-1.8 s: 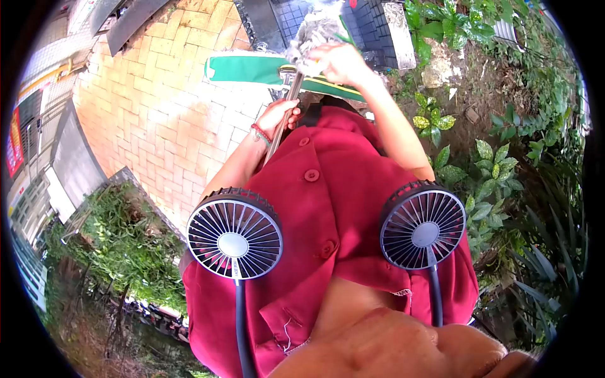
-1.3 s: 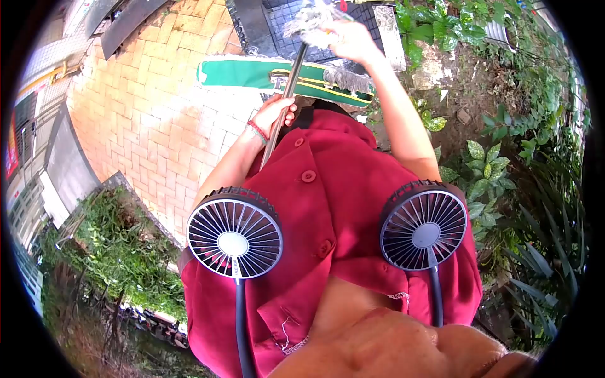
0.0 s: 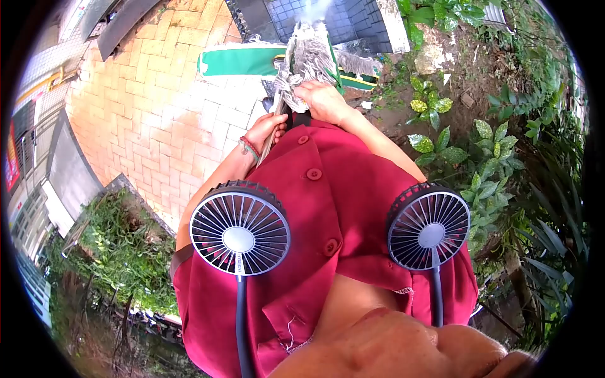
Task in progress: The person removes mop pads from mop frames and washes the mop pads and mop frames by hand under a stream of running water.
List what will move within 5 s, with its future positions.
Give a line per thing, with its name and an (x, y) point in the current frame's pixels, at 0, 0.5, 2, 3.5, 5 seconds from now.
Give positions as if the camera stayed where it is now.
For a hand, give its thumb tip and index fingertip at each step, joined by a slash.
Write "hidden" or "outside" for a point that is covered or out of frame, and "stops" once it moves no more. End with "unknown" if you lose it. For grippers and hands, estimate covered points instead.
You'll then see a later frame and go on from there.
flat mop with green fringed pad and metal handle: (310, 57) (299, 39) (324, 27) (328, 47) (362, 36)
left hand: (286, 116)/(282, 120) (285, 122)/(286, 119) (292, 89)/(289, 90) (291, 105)/(288, 108) (309, 86)/(308, 87)
right hand: (309, 103)/(301, 97) (298, 69)/(285, 65) (316, 84)/(314, 66) (328, 95)/(320, 84) (396, 70)/(393, 60)

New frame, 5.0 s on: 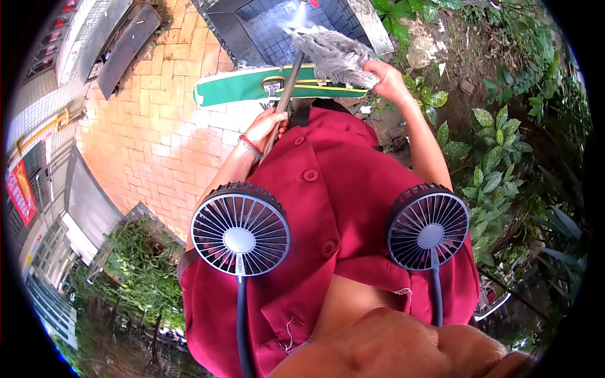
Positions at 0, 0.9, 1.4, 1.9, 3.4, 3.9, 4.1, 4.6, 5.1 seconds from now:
flat mop with green fringed pad and metal handle: (329, 53) (277, 9) (322, 49) (317, 75) (330, 28) (304, 25) (322, 26) (342, 55) (334, 69)
left hand: (286, 113)/(286, 114) (281, 103)/(284, 105) (290, 107)/(293, 110) (283, 142)/(288, 143) (300, 114)/(297, 120) (297, 120)/(298, 126) (300, 119)/(301, 123) (304, 119)/(299, 127) (297, 124)/(298, 126)
right hand: (371, 79)/(365, 70) outside (357, 69)/(355, 60) (349, 104)/(345, 92) outside outside (387, 7)/outside (412, 77)/(406, 69) (370, 109)/(365, 100)

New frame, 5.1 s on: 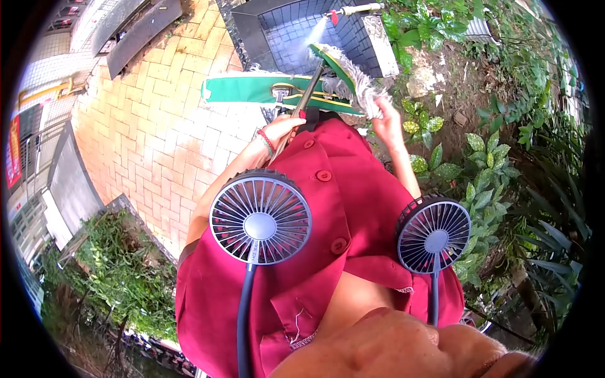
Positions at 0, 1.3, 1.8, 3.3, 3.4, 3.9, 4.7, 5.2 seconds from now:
flat mop with green fringed pad and metal handle: (346, 74) (322, 20) (322, 67) (325, 20) (328, 26) (325, 15) (328, 73) (341, 51)
left hand: (303, 121)/(303, 124) (289, 96)/(297, 103) (283, 111)/(288, 119) (298, 89)/(305, 96) (296, 92)/(304, 99) (295, 88)/(302, 94) (287, 112)/(292, 117) (294, 114)/(297, 120)
right hand: (374, 114)/(371, 105) (343, 5)/(349, 7) (339, 97)/(335, 86) (361, 24)/(351, 13) (358, 31)/(352, 22) outside (345, 108)/(339, 97) (374, 69)/(371, 55)

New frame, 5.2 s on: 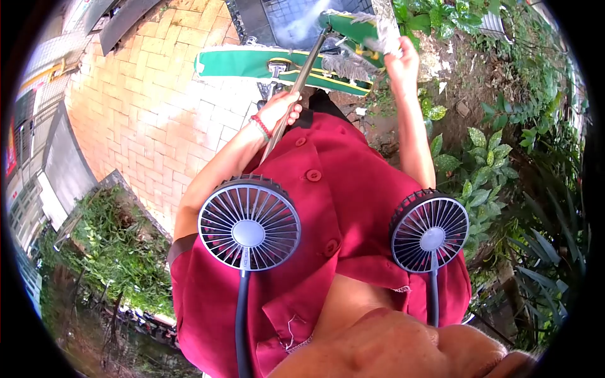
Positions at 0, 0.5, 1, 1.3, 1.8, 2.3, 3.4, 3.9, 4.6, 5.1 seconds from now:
flat mop with green fringed pad and metal handle: (355, 33) (356, 28) (348, 21) (349, 33) (345, 40) (331, 51) (333, 4) (342, 53) (339, 0) (337, 15)
left hand: (299, 95)/(302, 101) (303, 96)/(309, 103) (297, 82)/(303, 87) (295, 87)/(302, 93) (296, 88)/(303, 95) (289, 85)/(294, 92) (291, 76)/(297, 81) (288, 96)/(292, 100) (290, 80)/(299, 85) (291, 85)/(297, 90)
right hand: (389, 55)/(388, 41) (405, 28)/(403, 14) (400, 33)/(400, 27) (395, 63)/(394, 51) (380, 74)/(377, 64) (336, 95)/(329, 83) (362, 18)/(356, 10) (350, 86)/(350, 75) (365, 12)/(362, 2) (355, 34)/(355, 27)

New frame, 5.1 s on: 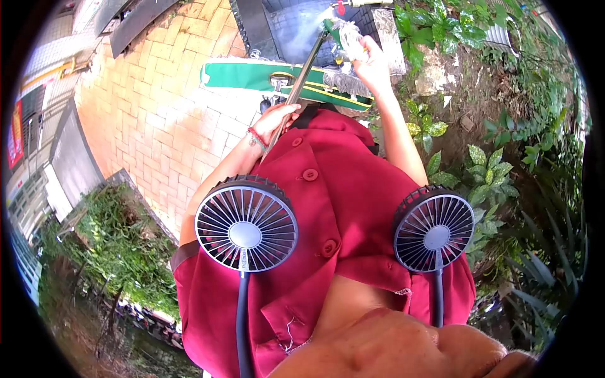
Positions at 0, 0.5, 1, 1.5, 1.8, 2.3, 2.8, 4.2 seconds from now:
flat mop with green fringed pad and metal handle: (342, 38) (335, 79) (339, 62) (325, 10) (323, 8) (335, 44) (342, 79) (303, 56)
left hand: (296, 106)/(302, 110) (288, 113)/(291, 118) (292, 108)/(296, 113) (298, 97)/(307, 100) (300, 96)/(307, 98) (294, 104)/(297, 107) (295, 111)/(295, 114) (287, 124)/(292, 129)
right hand: (358, 58)/(358, 51) (337, 116)/(339, 111) (354, 87)/(347, 75) (326, 2)/(332, 1) outside (356, 66)/(350, 55) (350, 121)/(349, 113) (271, 91)/(271, 88)

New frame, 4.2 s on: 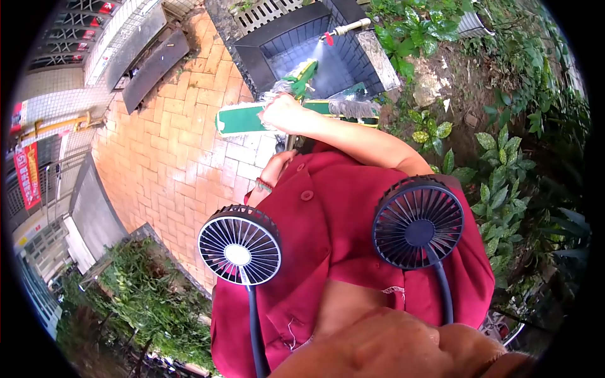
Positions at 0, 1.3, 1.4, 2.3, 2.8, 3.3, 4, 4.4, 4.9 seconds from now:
flat mop with green fringed pad and metal handle: (293, 85) (303, 74) (301, 81) (289, 110) (275, 87) (261, 101) (228, 135) (228, 36) (302, 43)
left hand: (293, 150)/(298, 154) (292, 128)/(295, 133) (290, 131)/(292, 137) (277, 162)/(275, 166) (288, 138)/(286, 141) (260, 144)/(256, 145) (242, 238)/(243, 234) (256, 196)/(259, 187) (302, 146)/(298, 150)
right hand: (271, 120)/(271, 117) (292, 102)/(284, 98) (293, 116)/(284, 112) (270, 150)/(265, 147) (230, 126)/(219, 124) (343, 124)/(340, 126) (271, 47)/(261, 53) outside (322, 24)/(329, 2)

